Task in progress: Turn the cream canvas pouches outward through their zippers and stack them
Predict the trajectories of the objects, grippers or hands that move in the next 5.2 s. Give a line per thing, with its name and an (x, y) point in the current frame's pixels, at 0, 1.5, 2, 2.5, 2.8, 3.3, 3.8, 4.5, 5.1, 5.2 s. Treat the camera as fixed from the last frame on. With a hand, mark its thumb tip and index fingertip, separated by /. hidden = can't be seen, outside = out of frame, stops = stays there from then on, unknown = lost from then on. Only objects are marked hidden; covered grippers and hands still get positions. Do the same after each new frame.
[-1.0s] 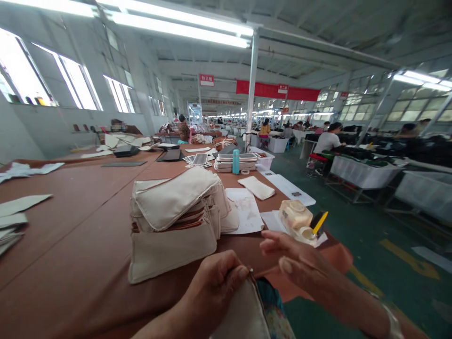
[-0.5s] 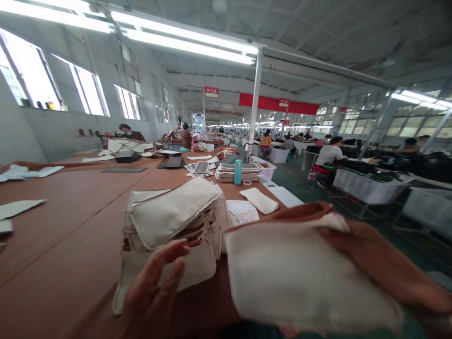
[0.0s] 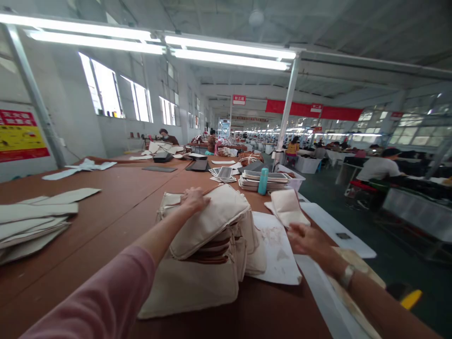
cream canvas pouch: (287, 207) (298, 222) stops
cream canvas pouch: (208, 218) (239, 263) outside hidden outside hidden hidden outside outside outside
cream canvas pouch: hidden hidden (260, 287) (266, 290) (269, 292) stops
left hand: (209, 196)/(203, 194) (248, 185)/(243, 189) unknown

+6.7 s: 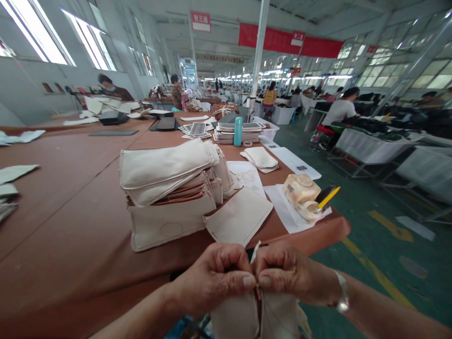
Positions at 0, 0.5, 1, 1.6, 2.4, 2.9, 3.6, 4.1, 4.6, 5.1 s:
cream canvas pouch: (254, 313) (269, 305) (259, 322) (249, 328) (261, 307) (256, 306) (255, 300) (255, 305) (256, 309) (257, 323)
left hand: (254, 284)/(242, 288) (265, 268)/(250, 275) (253, 322)/(231, 303) (243, 305)/(242, 290) (255, 261)/(245, 277) (242, 265)/(240, 274) (246, 261)/(244, 268) (248, 271)/(246, 275) (242, 275)/(247, 280) (265, 278)/(252, 291)
right hand: (261, 284)/(268, 291) (276, 255)/(276, 272) (290, 286)/(281, 266) (276, 297)/(273, 287) (262, 267)/(266, 276) (255, 270)/(257, 274) (255, 261)/(260, 272) (256, 266)/(263, 273) (254, 272)/(258, 273) (267, 286)/(267, 300)

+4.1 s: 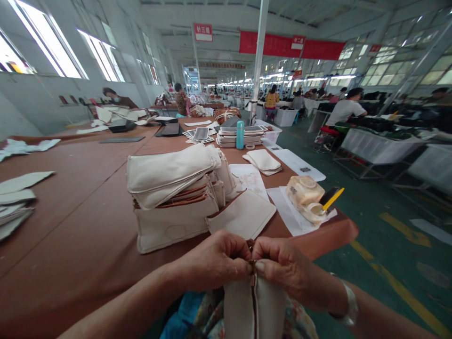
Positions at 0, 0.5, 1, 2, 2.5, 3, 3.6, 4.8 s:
cream canvas pouch: (254, 304) (255, 309) (255, 319) (267, 307) (281, 256) (261, 143) (261, 156) (261, 156)
cream canvas pouch: (242, 215) (242, 215) (242, 215) (242, 215) (242, 215) (244, 220) (253, 242) (247, 281)
left hand: (249, 271)/(246, 276) (243, 275)/(247, 281) (263, 276)/(251, 290) (267, 269)/(256, 278) (217, 228)/(220, 222) (238, 209)/(235, 199) (249, 223)/(254, 225) (210, 238)/(220, 243)
right hand: (255, 265)/(262, 273) (254, 272)/(258, 274) (266, 285)/(265, 299) (276, 268)/(282, 283) (299, 235)/(285, 230) (283, 152)/(285, 152) (297, 199)/(292, 182) (281, 245)/(279, 252)

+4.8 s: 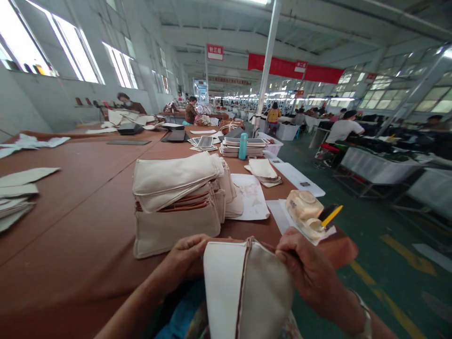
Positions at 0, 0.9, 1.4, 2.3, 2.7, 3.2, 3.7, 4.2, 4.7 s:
cream canvas pouch: (247, 290) (250, 306) (256, 310) (252, 313) (252, 318) (265, 321) (269, 314) (275, 321) (266, 332)
left hand: (213, 244)/(222, 251) (257, 283)/(256, 290) (251, 280)/(251, 289) (252, 279)/(249, 289) (263, 279)/(248, 292) (265, 286)/(247, 297) (255, 252)/(251, 288) (260, 301)/(245, 298) (266, 265)/(240, 286)
right hand: (282, 256)/(280, 262) (257, 279)/(259, 282) (250, 273)/(260, 280) (258, 279)/(259, 282) (270, 286)/(272, 302) (268, 280)/(283, 302) (276, 287)/(288, 299) (282, 281)/(290, 296) (277, 319)/(280, 297)

